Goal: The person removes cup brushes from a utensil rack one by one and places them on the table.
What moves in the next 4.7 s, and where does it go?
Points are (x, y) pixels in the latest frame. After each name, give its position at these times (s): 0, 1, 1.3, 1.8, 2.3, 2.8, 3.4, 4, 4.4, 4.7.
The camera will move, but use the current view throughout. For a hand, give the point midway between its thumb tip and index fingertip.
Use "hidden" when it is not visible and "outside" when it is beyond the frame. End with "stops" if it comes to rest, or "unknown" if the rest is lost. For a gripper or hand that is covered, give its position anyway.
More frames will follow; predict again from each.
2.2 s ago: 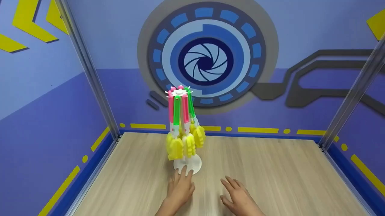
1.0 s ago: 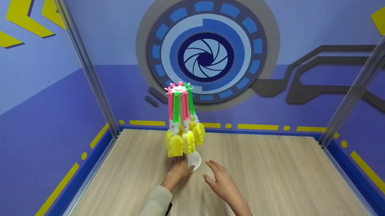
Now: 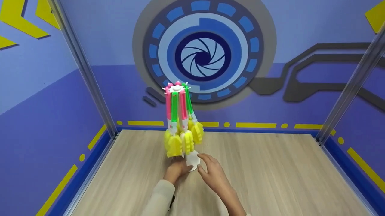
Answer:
pink-handled yellow sponge brush: (185, 124) (185, 124) (185, 124) (185, 124) (185, 124) (186, 124) (188, 125) (191, 127) stops
right hand: (200, 161) (195, 139) (192, 133) (187, 126) (185, 123) (187, 124) (189, 124) (191, 125) stops

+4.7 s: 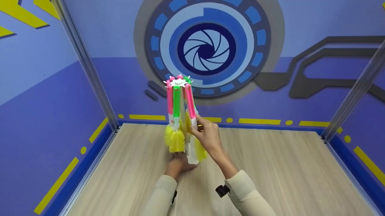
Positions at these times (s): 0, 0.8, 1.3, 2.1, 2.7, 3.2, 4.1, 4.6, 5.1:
pink-handled yellow sponge brush: (194, 123) (209, 133) (219, 144) (232, 149) (233, 151) (230, 152) (223, 153) (223, 154) (219, 157)
right hand: (195, 123) (210, 134) (219, 144) (232, 149) (234, 151) (231, 151) (225, 153) (225, 152) (223, 155)

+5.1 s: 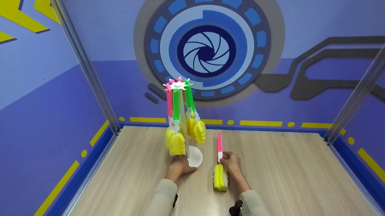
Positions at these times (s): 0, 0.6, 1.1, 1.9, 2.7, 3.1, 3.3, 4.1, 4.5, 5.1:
right hand: (224, 158) (221, 158) (220, 159) (219, 158) (217, 145) (212, 134) (210, 130) (201, 119) (198, 117) (196, 116)

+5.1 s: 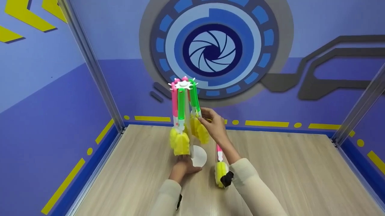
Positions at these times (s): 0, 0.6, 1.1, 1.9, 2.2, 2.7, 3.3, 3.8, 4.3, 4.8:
green-handled yellow sponge brush: (199, 114) (200, 116) (200, 116) (201, 116) (202, 116) (208, 118) (217, 124) (225, 130) (231, 140) (234, 145)
right hand: (201, 116) (201, 118) (202, 118) (202, 118) (204, 118) (209, 120) (218, 126) (227, 133) (232, 141) (236, 145)

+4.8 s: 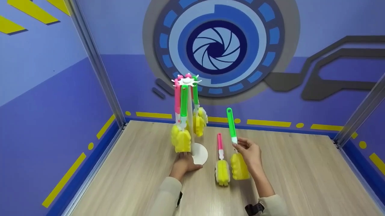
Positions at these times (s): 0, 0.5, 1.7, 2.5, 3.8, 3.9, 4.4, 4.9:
green-handled yellow sponge brush: (235, 143) (239, 149) (236, 157) (230, 159) (229, 159) (229, 159) (229, 143) (229, 143)
right hand: (238, 144) (243, 148) (241, 156) (235, 158) (234, 160) (234, 159) (229, 148) (216, 134)

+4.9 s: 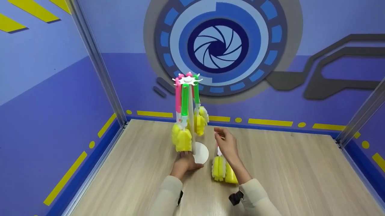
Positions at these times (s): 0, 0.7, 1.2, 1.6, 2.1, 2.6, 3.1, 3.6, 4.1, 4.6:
green-handled yellow sponge brush: (198, 106) (198, 106) (198, 106) (197, 106) (200, 107) (201, 108) (201, 108) (202, 110) stops
right hand: (217, 133) (203, 116) (200, 108) (198, 109) (201, 111) (202, 112) (202, 112) (203, 113) (205, 113) (206, 111)

